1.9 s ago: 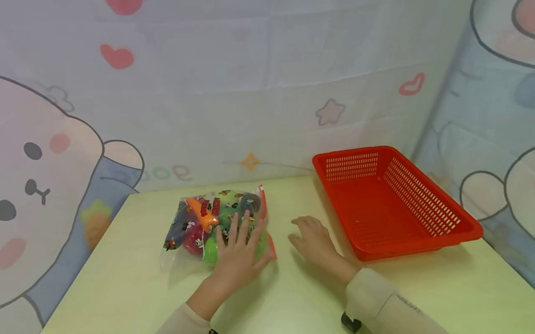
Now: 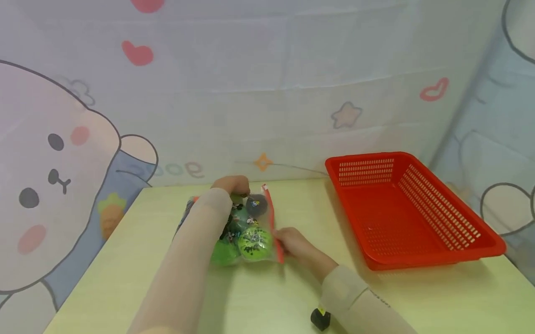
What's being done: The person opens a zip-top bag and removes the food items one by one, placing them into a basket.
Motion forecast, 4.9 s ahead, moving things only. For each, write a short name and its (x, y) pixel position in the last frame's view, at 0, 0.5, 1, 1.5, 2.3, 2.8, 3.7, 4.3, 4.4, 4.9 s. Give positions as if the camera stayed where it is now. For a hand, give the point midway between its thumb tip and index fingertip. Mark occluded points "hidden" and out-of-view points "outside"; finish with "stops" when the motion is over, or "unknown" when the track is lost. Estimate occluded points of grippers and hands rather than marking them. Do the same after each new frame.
clear printed zip-top bag with red zipper: (230, 228) (231, 239) (231, 250) (234, 249) (232, 247) (231, 247) (232, 243) stops
dark avocado: (257, 205) (258, 210) (260, 219) stops
light green toy cabbage: (254, 243) (255, 255) (256, 272) (255, 266) stops
left hand: (244, 191) (247, 195) (247, 206) (248, 205) (259, 193) (264, 197) (264, 192) stops
right hand: (270, 233) (272, 241) (276, 253) (280, 217) (269, 196) (268, 195) (270, 204) (270, 212) (270, 214) (270, 221)

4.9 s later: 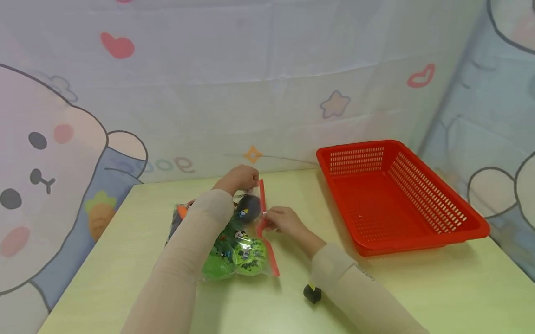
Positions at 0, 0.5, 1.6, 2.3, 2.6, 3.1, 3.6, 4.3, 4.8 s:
right hand: (262, 214) (260, 215) (259, 229) (261, 236) (262, 239) (263, 249) (263, 261) (265, 271) (266, 268)

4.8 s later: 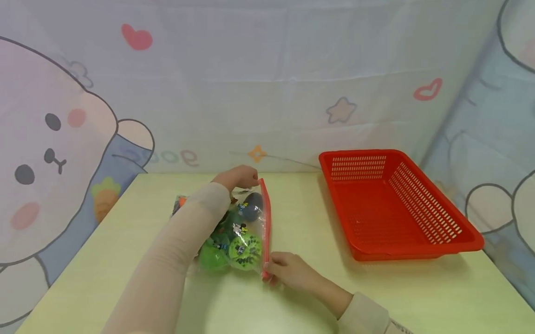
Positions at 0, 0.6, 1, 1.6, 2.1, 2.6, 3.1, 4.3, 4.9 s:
dark avocado: (252, 207) (252, 207) (252, 207) (252, 207) (252, 207) (265, 218) (263, 217) (272, 212) (309, 187)
left hand: (256, 184) (275, 210) (266, 215) (265, 212) (264, 209) stops
right hand: (262, 263) (264, 259) (263, 258) (270, 246) (277, 210) (260, 207) (260, 208) (272, 200) (306, 176)

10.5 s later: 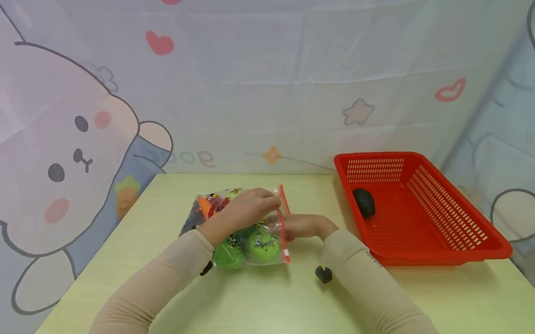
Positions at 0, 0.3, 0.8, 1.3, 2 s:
light green toy cabbage: (262, 246) (266, 241) (277, 228) (287, 218) hidden
right hand: (265, 226) (269, 220) (274, 209) (280, 205) unknown

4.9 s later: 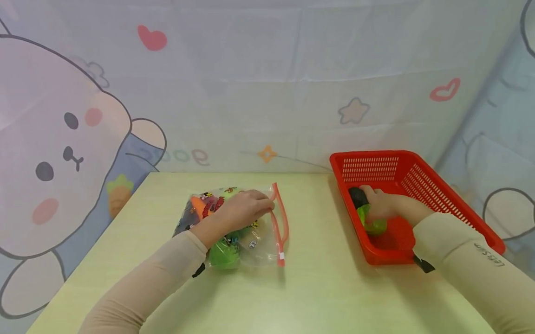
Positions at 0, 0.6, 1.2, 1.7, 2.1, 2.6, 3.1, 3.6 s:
yellow toy potato: hidden hidden hidden (233, 193) (233, 193) (248, 202) (264, 212) (280, 223)
right hand: (353, 202) (310, 192) (272, 222) (260, 218) (253, 219) (255, 218) (261, 221) (271, 221)

